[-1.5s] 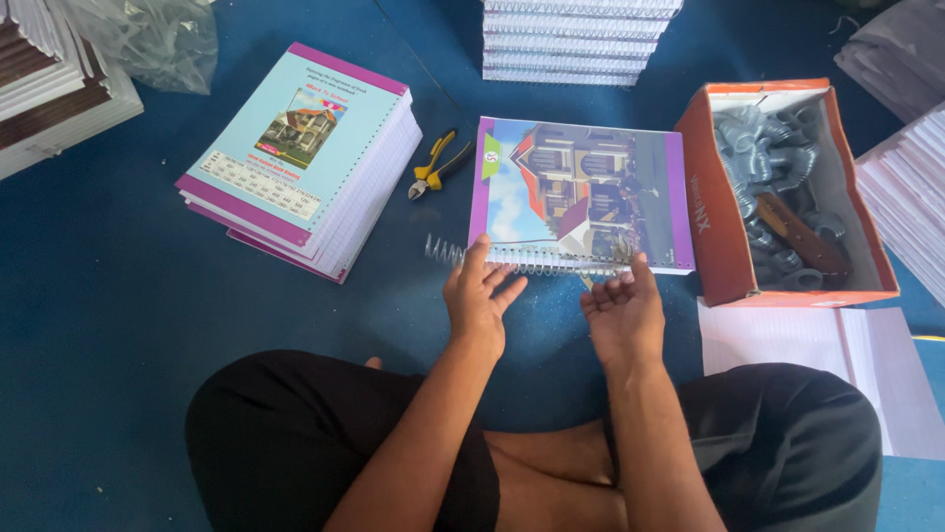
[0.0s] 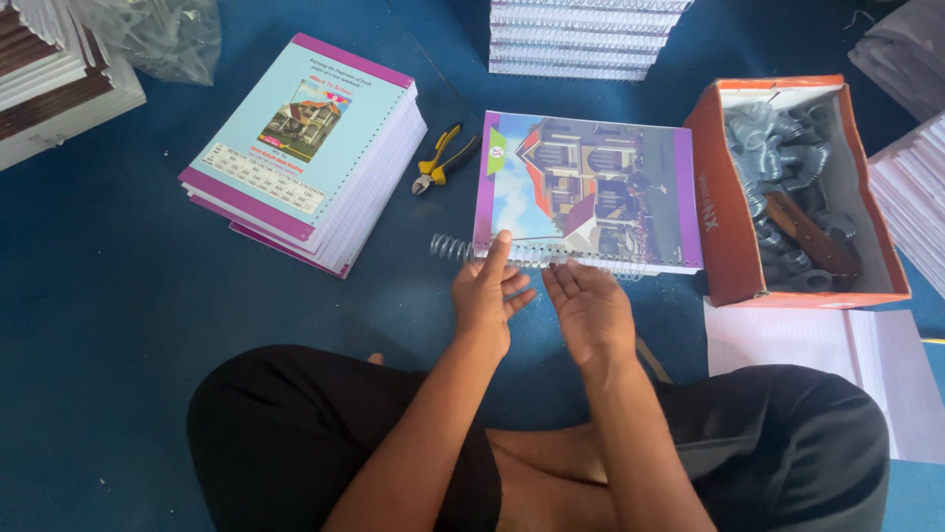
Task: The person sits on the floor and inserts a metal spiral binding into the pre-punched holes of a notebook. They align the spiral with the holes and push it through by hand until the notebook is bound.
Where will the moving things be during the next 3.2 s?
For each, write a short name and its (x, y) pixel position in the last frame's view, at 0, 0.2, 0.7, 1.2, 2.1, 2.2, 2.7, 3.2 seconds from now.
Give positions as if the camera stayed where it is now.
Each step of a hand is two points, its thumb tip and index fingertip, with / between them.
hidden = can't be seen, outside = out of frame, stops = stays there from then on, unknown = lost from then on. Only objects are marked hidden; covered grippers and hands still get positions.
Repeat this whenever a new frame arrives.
right hand: (581, 257)/(575, 249) (579, 251)/(572, 251) (576, 257)/(571, 252) (589, 258)/(579, 251) (609, 246)/(594, 259) (610, 248)/(593, 259) (649, 281)/(641, 279) (659, 275)/(648, 274)

